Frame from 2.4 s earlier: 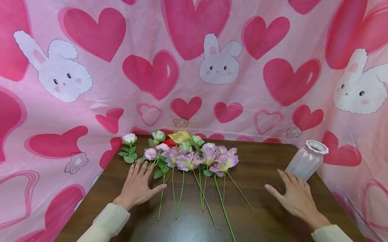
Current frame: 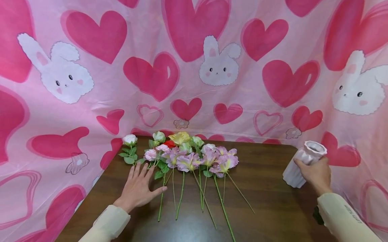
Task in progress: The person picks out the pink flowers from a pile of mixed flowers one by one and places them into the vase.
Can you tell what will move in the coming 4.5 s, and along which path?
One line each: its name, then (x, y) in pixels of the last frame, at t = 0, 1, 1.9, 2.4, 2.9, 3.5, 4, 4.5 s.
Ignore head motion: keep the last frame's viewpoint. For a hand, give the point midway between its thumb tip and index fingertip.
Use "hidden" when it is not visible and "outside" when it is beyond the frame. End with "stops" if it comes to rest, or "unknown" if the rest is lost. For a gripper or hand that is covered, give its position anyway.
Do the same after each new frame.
white ribbed vase: (304, 164) (288, 165) (273, 164) stops
right hand: (312, 160) (294, 159) (279, 160) (277, 159) (279, 158) (278, 171) (266, 179) (254, 184)

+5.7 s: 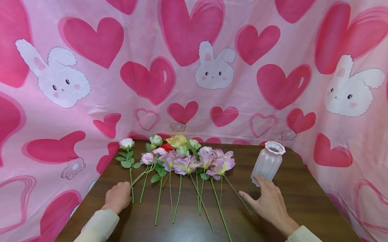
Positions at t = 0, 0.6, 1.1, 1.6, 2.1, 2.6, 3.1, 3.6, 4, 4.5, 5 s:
pale pink rose sprig: (149, 160) (148, 160) (151, 151) (160, 143) (172, 138) (179, 135) (191, 133) (200, 133) (206, 134) (219, 136) (227, 139)
left hand: (126, 197) (125, 199) (131, 192) (148, 184) (161, 182) (171, 181) (181, 181) (191, 182) (198, 184) (207, 186) (212, 189)
right hand: (248, 187) (248, 188) (248, 188) (246, 188) (243, 188) (238, 188) (235, 188) (230, 185) (226, 185) (223, 185) (220, 183)

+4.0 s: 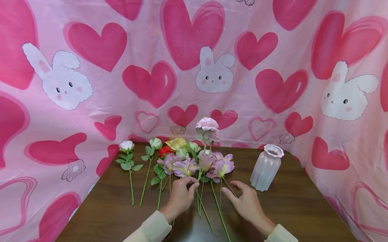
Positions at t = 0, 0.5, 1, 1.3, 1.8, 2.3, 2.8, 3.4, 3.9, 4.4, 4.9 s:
pale pink rose sprig: (207, 137) (219, 139) (227, 142) (231, 144) (237, 146) (237, 147) (239, 143) (250, 135) (264, 126) (287, 116) (311, 108)
left hand: (198, 186) (207, 188) (212, 191) (213, 192) (217, 194) (218, 195) (214, 194) (198, 189) (187, 189) (179, 189) (178, 189)
right hand: (226, 188) (223, 188) (220, 185) (218, 186) (218, 186) (221, 188) (227, 184) (240, 174) (252, 165) (266, 154) (282, 144)

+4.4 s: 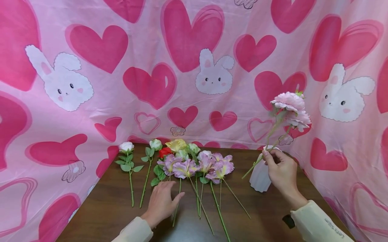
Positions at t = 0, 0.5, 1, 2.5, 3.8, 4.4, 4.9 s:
pale pink rose sprig: (286, 118) (310, 110) (342, 106) (269, 133) stops
left hand: (179, 190) (178, 190) (178, 191) (180, 193) (173, 194) (171, 201) (170, 206)
right hand: (266, 155) (281, 144) (298, 135) (279, 152) (259, 174) (249, 186) (248, 186)

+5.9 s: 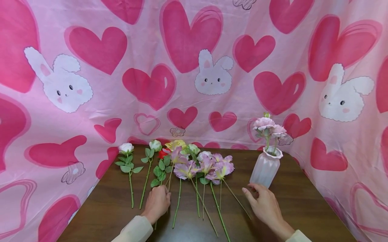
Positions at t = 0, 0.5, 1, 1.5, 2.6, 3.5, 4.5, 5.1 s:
pink and yellow iris flower: (177, 158) (182, 151) (192, 151) (204, 154) (225, 157) (238, 164) (248, 171) (255, 170)
left hand: (168, 199) (175, 194) (183, 195) (192, 197) (207, 200) (218, 206) (224, 212) (223, 212)
right hand: (246, 189) (246, 190) (245, 192) (243, 195) (237, 199) (233, 197) (231, 192) (235, 191)

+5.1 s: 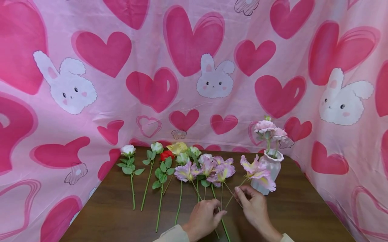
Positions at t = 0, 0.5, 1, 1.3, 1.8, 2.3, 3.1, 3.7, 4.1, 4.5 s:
pink and yellow iris flower: (256, 172) (266, 168) (275, 162) (280, 159) (290, 152) (303, 144) (330, 137) (334, 137) (305, 144) (287, 150)
left hand: (224, 214) (214, 208) (203, 202) (198, 201) (191, 201) (186, 201) stops
right hand: (237, 193) (246, 186) (254, 180) (259, 177) (267, 169) (277, 160) (297, 147) (302, 145) (286, 155) (279, 160)

